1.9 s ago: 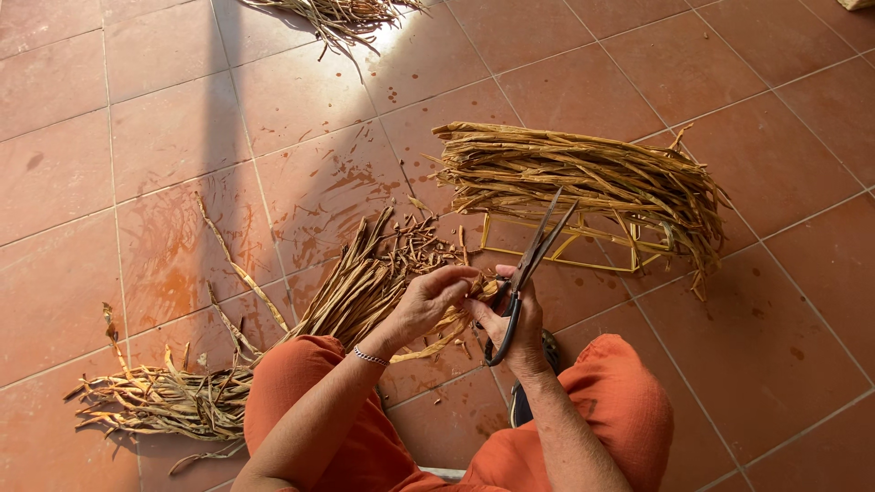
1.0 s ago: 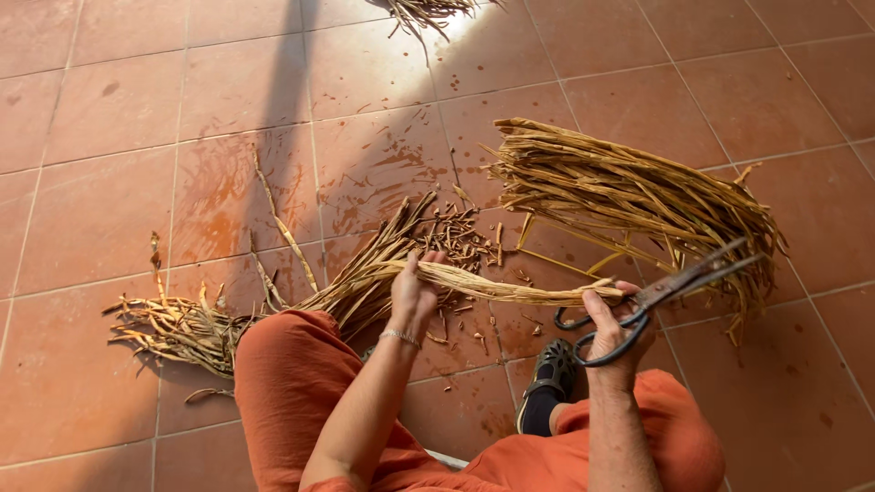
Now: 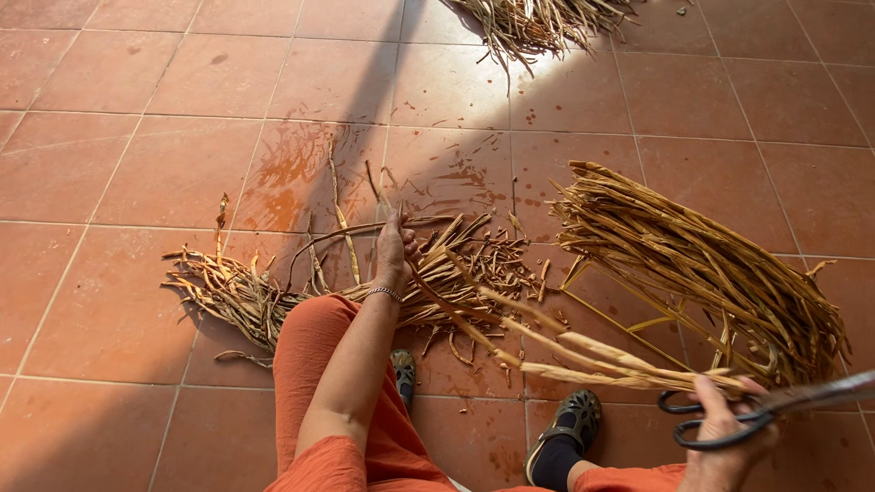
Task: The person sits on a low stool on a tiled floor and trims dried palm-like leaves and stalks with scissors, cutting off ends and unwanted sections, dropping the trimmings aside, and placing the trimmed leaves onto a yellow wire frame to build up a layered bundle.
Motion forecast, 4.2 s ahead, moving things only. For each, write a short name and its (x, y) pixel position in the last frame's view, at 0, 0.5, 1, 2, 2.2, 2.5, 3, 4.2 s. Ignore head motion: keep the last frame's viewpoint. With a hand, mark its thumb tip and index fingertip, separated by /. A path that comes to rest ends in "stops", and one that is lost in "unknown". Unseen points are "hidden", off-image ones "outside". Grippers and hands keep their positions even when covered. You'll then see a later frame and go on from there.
large black-handled scissors: (763, 406) (603, 354) (558, 387) (611, 345) (610, 340) (631, 343) (621, 351) (580, 351)
small bunch of dried stalks: (554, 350) (473, 326) (463, 331) (471, 331) (467, 329) (472, 332) (452, 324) (450, 321)
left hand: (396, 214)/(407, 218) (480, 248)/(489, 255) (496, 261)/(502, 260) (518, 298)/(528, 284) (508, 301)/(519, 287) (510, 314)/(521, 303) (487, 266)/(490, 265) (480, 271)/(484, 271)
right hand: (704, 382)/(738, 380) (575, 362)/(609, 346) (542, 398)/(560, 374) (602, 353)/(584, 343) (615, 354)/(588, 337) (630, 354)/(601, 340) (628, 366)/(585, 352) (578, 365)/(552, 352)

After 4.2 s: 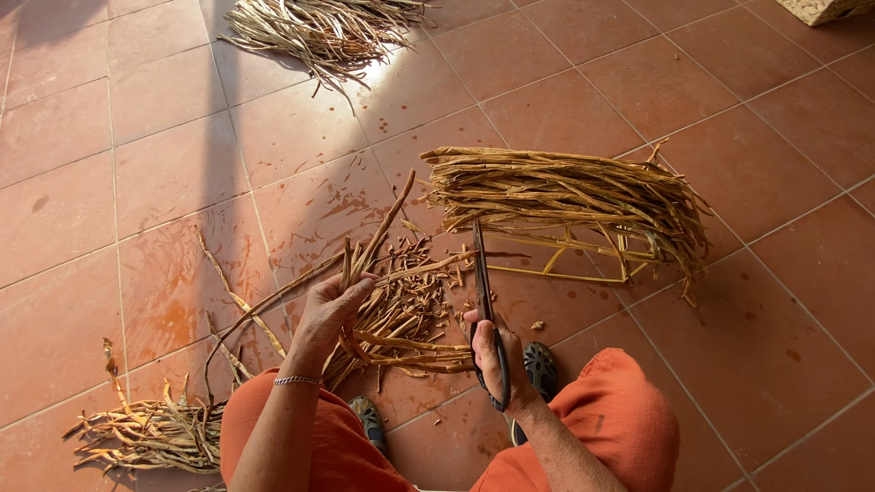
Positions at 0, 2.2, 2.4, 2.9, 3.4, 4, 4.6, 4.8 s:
large black-handled scissors: (485, 307) (668, 376) (665, 387) (666, 402) (657, 393) (615, 330) (598, 312) (584, 304)
small bunch of dried stalks: (362, 342) (618, 145) (725, 100) hidden hidden hidden hidden hidden
left hand: (366, 283)/(374, 281) (729, 57)/(707, 62) (726, 111)/(712, 109) (554, 238)/(575, 179) (514, 216)/(518, 189) (382, 207)/(379, 194) (359, 333)/(342, 321) (352, 333)/(347, 326)
right hand: (486, 322)/(466, 320) (692, 381)/(636, 359) (681, 400)/(626, 377) (681, 423)/(630, 388) (666, 394)/(619, 369) (631, 349)/(584, 334) (611, 325)/(569, 321) (594, 316)/(557, 318)

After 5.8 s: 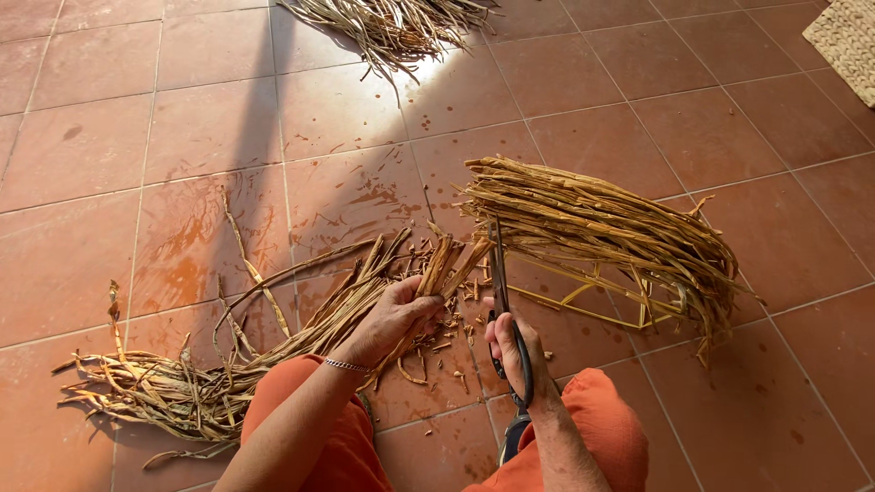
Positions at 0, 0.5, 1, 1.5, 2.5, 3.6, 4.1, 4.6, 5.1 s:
large black-handled scissors: (502, 307) (499, 308) (500, 310) (483, 314) (477, 316) (479, 313) (528, 301) (512, 309) (550, 307)
small bunch of dried stalks: (366, 325) (368, 324) (370, 321) (378, 314) (392, 316) (398, 320) (419, 326) (417, 338) (435, 335)
left hand: (440, 297)/(445, 296) (440, 303)/(446, 299) (441, 301)/(444, 299) (435, 287)/(441, 285) (447, 298)/(450, 298) (439, 288)/(453, 292) (450, 306)/(455, 312) (457, 312)/(461, 314) (446, 322)/(450, 316)
right hand: (504, 317)/(486, 303) (502, 319)/(480, 302) (503, 319)/(482, 324) (487, 326)/(465, 320) (479, 324)/(464, 334) (475, 319)/(466, 315) (486, 311)/(496, 303) (474, 321)/(480, 307) (510, 306)/(516, 301)

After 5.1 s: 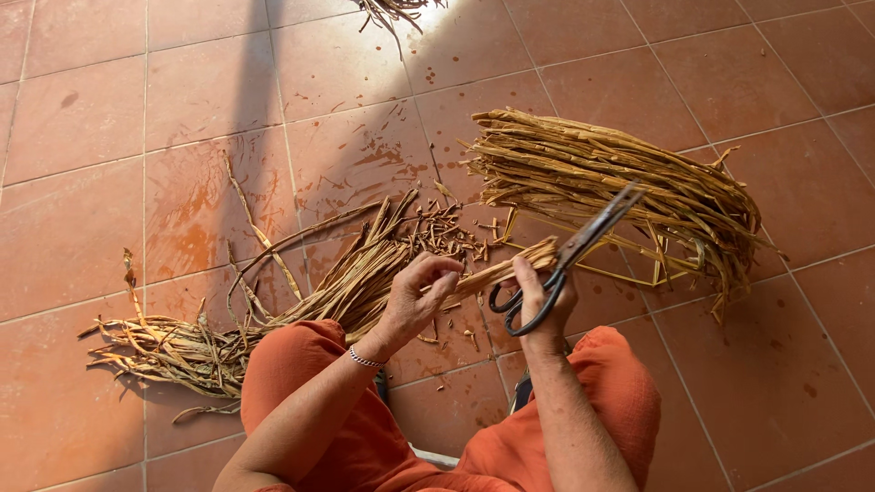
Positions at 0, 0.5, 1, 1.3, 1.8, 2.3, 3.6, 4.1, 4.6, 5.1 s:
large black-handled scissors: (563, 262) (596, 264) (644, 285) (668, 294) (645, 293) (535, 292) (521, 292) (545, 284) (544, 287) (552, 289)
small bunch of dried stalks: (444, 294) (429, 277) (444, 271) (451, 268) (416, 267) (386, 300) (412, 302) (412, 305) (412, 305) (418, 309)
left hand: (455, 281)/(459, 275) (382, 261)/(410, 255) (321, 222)/(331, 219) (286, 207)/(299, 209) (244, 179)/(247, 176) (402, 210)/(408, 208) (455, 244)/(472, 255) (463, 253)/(479, 264) (459, 263)/(479, 271) (460, 271)/(477, 289)
right hand: (521, 262)/(528, 257) (553, 266)/(561, 256) (599, 287)/(603, 282) (621, 291)/(625, 289) (608, 292)/(612, 292) (522, 301)/(529, 282) (534, 301)/(506, 281) (550, 298)/(519, 288) (561, 301)/(523, 279) (562, 298)/(526, 293)

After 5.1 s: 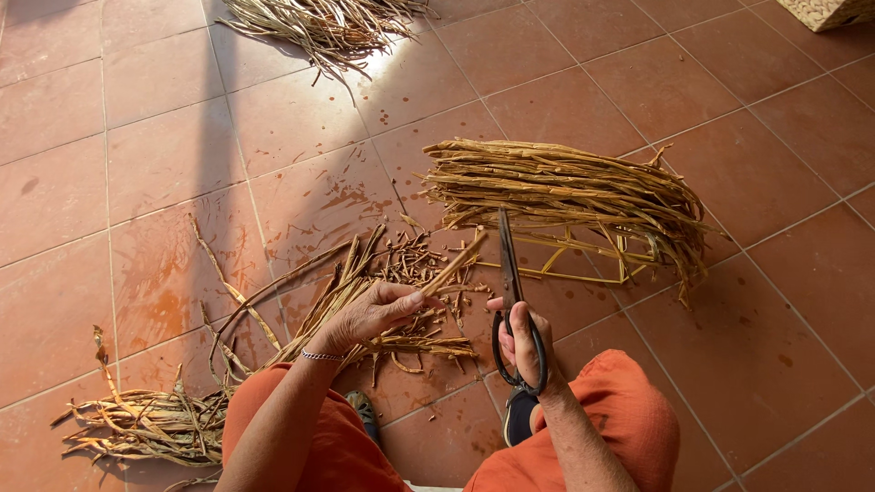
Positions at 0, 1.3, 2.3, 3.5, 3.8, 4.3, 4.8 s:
large black-handled scissors: (514, 298) (664, 294) (827, 276) (665, 284) (556, 294) (537, 291) (522, 286)
small bunch of dried stalks: (387, 336) (544, 300) (670, 224) hidden hidden hidden hidden
left hand: (422, 294)/(442, 309) (443, 347)/(447, 335) (473, 191)/(473, 188) (362, 302)/(363, 300) (366, 345)/(354, 330) (344, 346)/(338, 340) (343, 318)/(338, 314)
right hand: (522, 304)/(492, 306) (616, 283)/(625, 276) (812, 243)/(831, 241) (680, 298)/(635, 300) (558, 308)/(536, 308) (530, 305)/(516, 304) (510, 299)/(504, 296)

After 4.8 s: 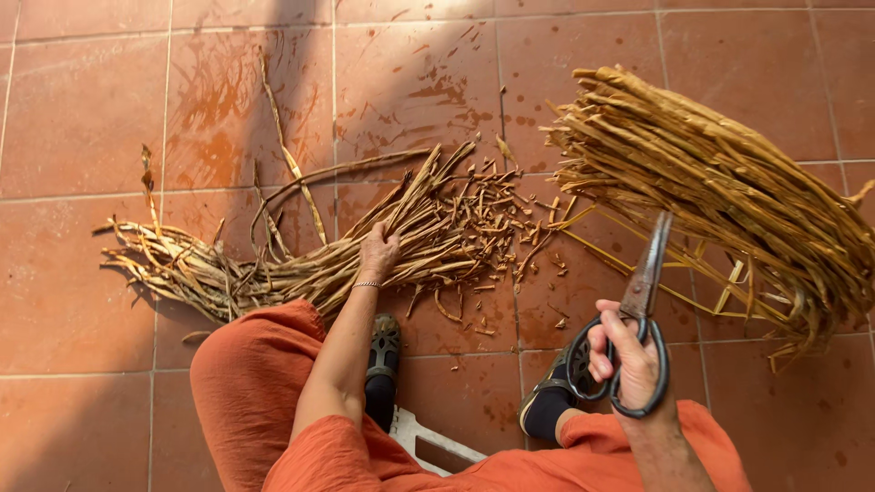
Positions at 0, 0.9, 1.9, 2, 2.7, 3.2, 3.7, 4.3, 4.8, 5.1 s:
large black-handled scissors: (633, 309) (652, 264) (606, 259) (601, 259) (607, 267) (590, 274) (591, 274) (586, 277) (560, 280) (557, 282)
small bunch of dried stalks: (383, 239) (555, 297) (529, 289) (526, 289) (504, 259) (498, 260) (496, 264) (483, 272) stops
left hand: (396, 232)/(391, 224) (546, 317)/(545, 307) (536, 280)/(546, 275) (536, 278)/(544, 275) (520, 253)/(526, 254) (521, 257)/(525, 258) (516, 256)/(518, 260) (507, 245)/(510, 248) (501, 238)/(504, 240) (504, 239)/(507, 241)
right hand: (613, 318)/(603, 306) (588, 277)/(596, 272) (559, 278)/(581, 257) (555, 277)/(579, 257) (594, 276)/(581, 259) (592, 292)/(565, 271) (585, 292)/(566, 285) (590, 294)/(553, 279) (564, 304)/(534, 282) (560, 304)/(534, 289)

